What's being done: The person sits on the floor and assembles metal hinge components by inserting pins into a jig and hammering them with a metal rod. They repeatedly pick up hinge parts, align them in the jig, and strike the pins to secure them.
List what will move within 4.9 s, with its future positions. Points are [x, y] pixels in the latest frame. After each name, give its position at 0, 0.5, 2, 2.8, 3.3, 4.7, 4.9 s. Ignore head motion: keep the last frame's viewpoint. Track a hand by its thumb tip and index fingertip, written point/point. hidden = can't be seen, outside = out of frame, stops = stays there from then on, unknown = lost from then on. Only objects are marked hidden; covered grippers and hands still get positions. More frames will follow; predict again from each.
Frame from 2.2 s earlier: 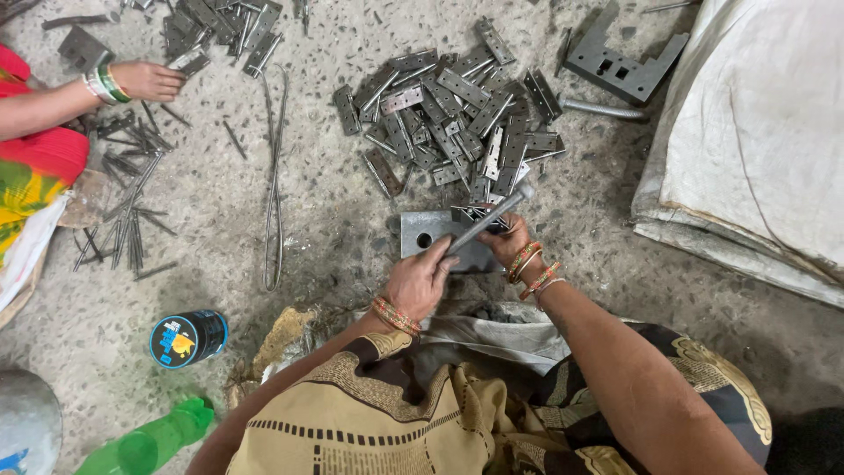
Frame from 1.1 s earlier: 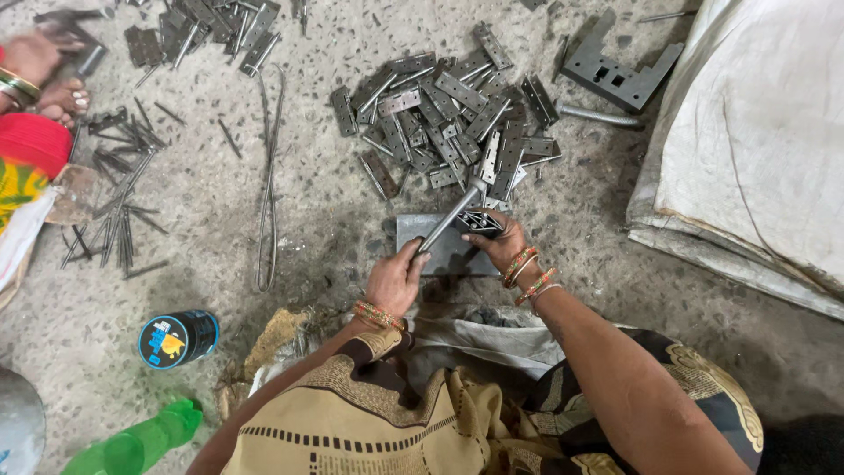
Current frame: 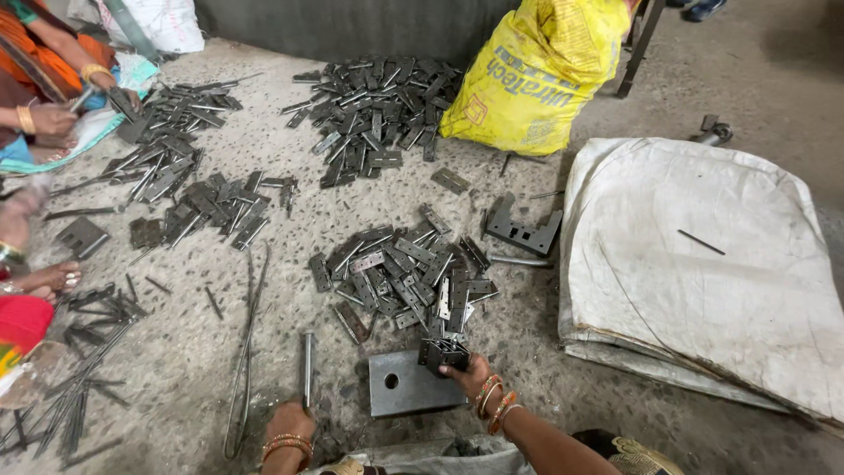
bunch of steel hinges: [444, 355] [467, 355] hidden hidden hidden hidden hidden
stack of open steel hinges: hidden hidden hidden hidden [374, 299] [456, 351] [487, 341]
left hand: [312, 402]/[304, 400] [390, 431]/[389, 419] [379, 384]/[375, 376] [431, 343]/[407, 319] [378, 318]/[373, 312] [445, 350]/[455, 353] [420, 339]/[422, 347]
right hand: [427, 362]/[426, 349] [459, 340]/[460, 346] [497, 303]/[494, 298] [475, 332]/[473, 329] [470, 340]/[469, 335] [469, 336]/[459, 335] [496, 319]/[492, 318]

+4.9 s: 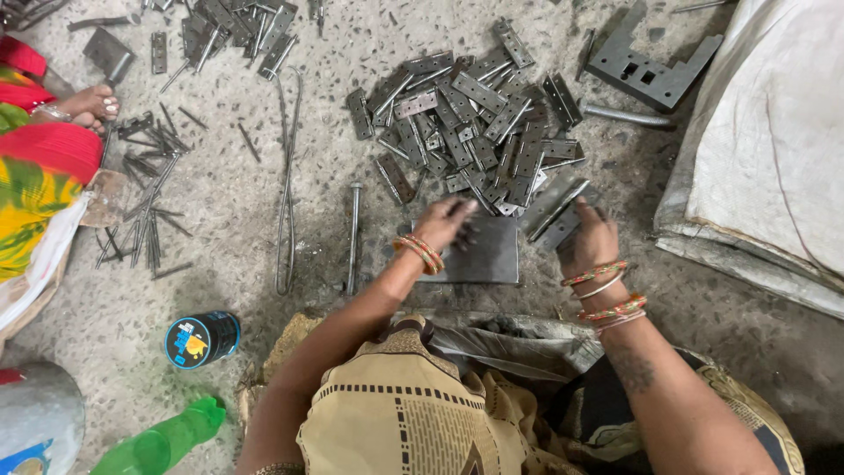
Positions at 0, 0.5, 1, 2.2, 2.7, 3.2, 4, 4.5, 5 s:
stack of open steel hinges: [559, 215] [604, 207] [594, 210] [583, 210] [578, 209] [543, 234] [525, 238] [525, 243] [572, 220]
dark steel hinge: [394, 179] [392, 175] [381, 182] [438, 223] [389, 174] [439, 226] [501, 234] [510, 236] [472, 230]
left hand: [476, 203]/[478, 211] [409, 186]/[377, 172] [386, 200]/[367, 182] [430, 245]/[421, 233] [407, 187]/[395, 178] [445, 241]/[432, 232] [493, 246]/[491, 238] [484, 255]/[484, 251] [460, 249]/[460, 225]
right hand: [578, 191]/[573, 188] [609, 188]/[618, 186] [600, 189]/[606, 186] [580, 192]/[588, 182] [576, 194]/[584, 183] [527, 213]/[537, 202] [502, 236]/[522, 216] [503, 239]/[517, 221] [562, 208]/[579, 192]

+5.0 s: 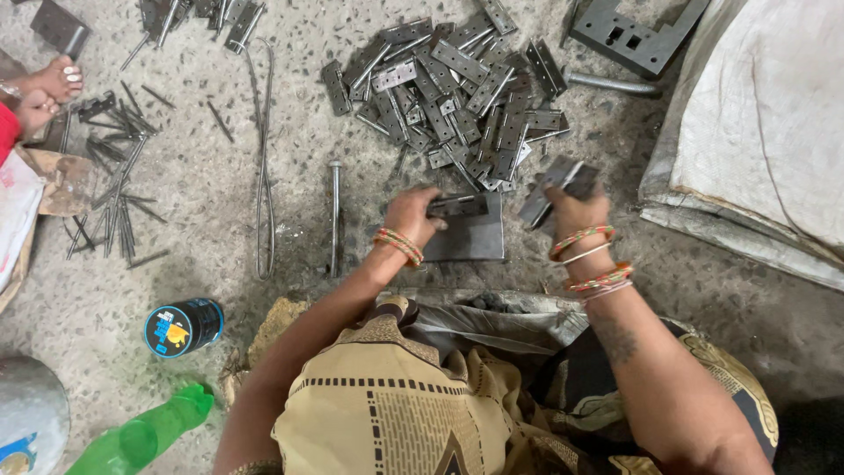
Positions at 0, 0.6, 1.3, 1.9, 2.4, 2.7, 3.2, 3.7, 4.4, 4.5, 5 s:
long steel bolt rod: [335, 220] [336, 207] [335, 157] [430, 227] [298, 305] [439, 233] [394, 251] [409, 227] [394, 212] stops
stack of open steel hinges: [557, 193] [626, 168] [635, 188] [630, 187] [630, 187] [625, 190] [619, 187] [619, 190] [616, 193] [616, 193] [608, 191]
dark steel hinge: [456, 206] [456, 212] [456, 212] [456, 212] [456, 212] [456, 212] [456, 212] [456, 212] [458, 224] [457, 230] [423, 219]
left hand: [445, 226]/[444, 201] [354, 224]/[332, 205] [342, 190]/[351, 195] [416, 256]/[406, 260] [376, 242]/[386, 226] [420, 257]/[408, 265] [412, 239]/[406, 237] [396, 228]/[386, 247] [445, 269]/[455, 209] [432, 259]/[453, 217] [416, 202]/[419, 202]
right hand: [546, 181]/[564, 163] [616, 151]/[642, 141] [628, 170]/[653, 163] [621, 173]/[645, 163] [622, 171]/[642, 162] [617, 175]/[638, 168] [610, 174]/[632, 164] [610, 175]/[630, 164] [606, 177]/[626, 169] stops

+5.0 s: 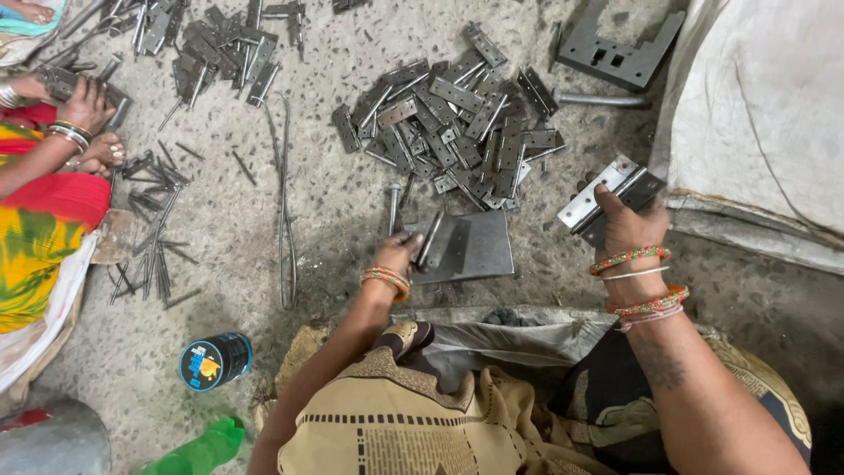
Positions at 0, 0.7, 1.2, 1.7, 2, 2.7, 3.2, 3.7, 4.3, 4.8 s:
stack of open steel hinges: [611, 199] [599, 203] [580, 210] [567, 214] [560, 217] [653, 176] [615, 192] [604, 202] [599, 201] [596, 203]
dark steel hinge: [434, 241] [406, 232] [405, 233] [407, 228] [426, 212] hidden hidden hidden hidden hidden
dark steel hinge: hidden hidden hidden hidden hidden hidden hidden [471, 175] [443, 176] [462, 250]
left hand: [427, 226]/[429, 226] [400, 224]/[401, 239] [401, 233]/[401, 247] [401, 229]/[402, 245] [416, 210]/[420, 223] [479, 169]/[463, 165] [520, 170]/[493, 139] [467, 176]/[463, 172] [449, 186]/[433, 180] [446, 257]/[446, 242]
right hand: [601, 187]/[620, 176] [591, 190]/[607, 180] [574, 196]/[582, 184] [568, 196]/[575, 186] [561, 183]/[559, 186] [660, 155]/[673, 148] [621, 172]/[626, 159] [609, 180]/[615, 177] [603, 182]/[609, 174] [597, 182]/[602, 174]

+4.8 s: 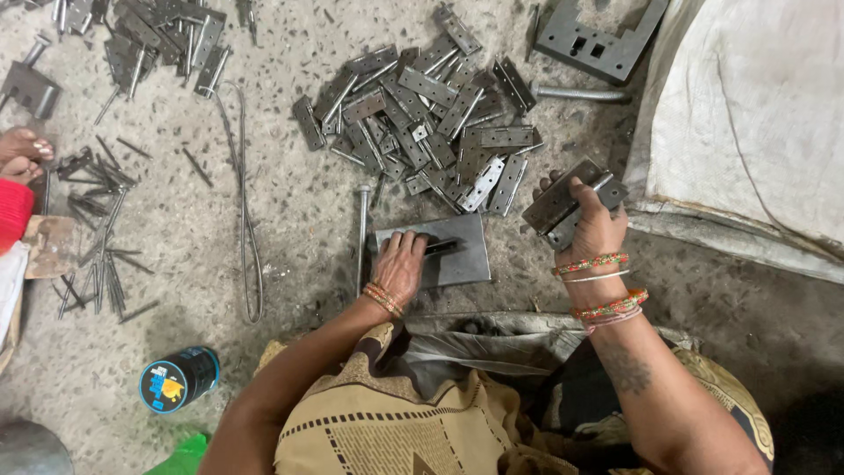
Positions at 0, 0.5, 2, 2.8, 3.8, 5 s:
stack of open steel hinges: [574, 203] [567, 203] [552, 206] [556, 204] [525, 213] [507, 228]
dark steel hinge: [438, 247] [435, 244] [433, 228] [405, 182] [446, 183] [467, 222]
left hand: [422, 255]/[422, 239] [435, 248]/[421, 238] [430, 229]/[427, 219] [393, 212]/[384, 196] [442, 213]/[447, 220] [454, 234]/[461, 229]
right hand: [575, 182]/[580, 173] [569, 182]/[574, 174] [554, 185]/[565, 178] [554, 182]/[560, 174] [510, 201]/[520, 186] [476, 227]/[495, 205]

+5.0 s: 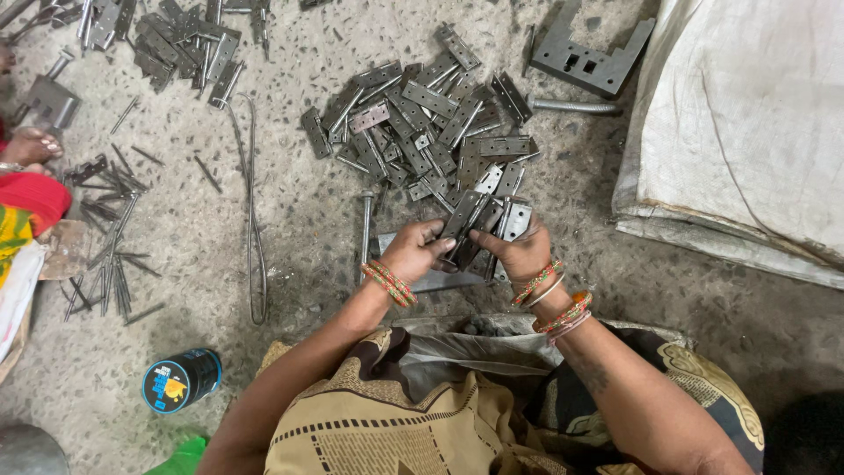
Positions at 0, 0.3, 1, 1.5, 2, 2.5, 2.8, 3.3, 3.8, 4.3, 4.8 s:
long steel bolt rod: [365, 243] [365, 243] [365, 243] [350, 238] [317, 251] [352, 234] [413, 243] [325, 235] [322, 247] [310, 255] [310, 255]
stack of open steel hinges: [505, 235] [508, 236] [644, 185] [630, 199] [619, 201] [613, 207] [613, 208] [606, 207] [602, 206] [590, 205] [584, 207]
dark steel hinge: [467, 227] [454, 228] [447, 242] [447, 242] [447, 242] [447, 242] [447, 242] [447, 242] [447, 242] [453, 241] [409, 224]
left hand: [454, 241]/[461, 236] [439, 232]/[443, 229] [416, 245]/[412, 235] [355, 267]/[334, 244] [302, 223]/[297, 221] [305, 191]/[334, 212] [430, 208]/[437, 223] [259, 209]/[276, 215] [300, 234]/[272, 228] [443, 233]/[462, 195] [417, 228]/[410, 219]
right hand: [475, 234]/[494, 213] [486, 225]/[502, 213] [636, 172]/[656, 163] [620, 181]/[643, 171] [611, 184]/[630, 170] [603, 190]/[626, 178] [604, 191]/[625, 179] [597, 188]/[616, 179] [592, 189]/[610, 178] [580, 192]/[592, 182] [573, 193]/[584, 185]

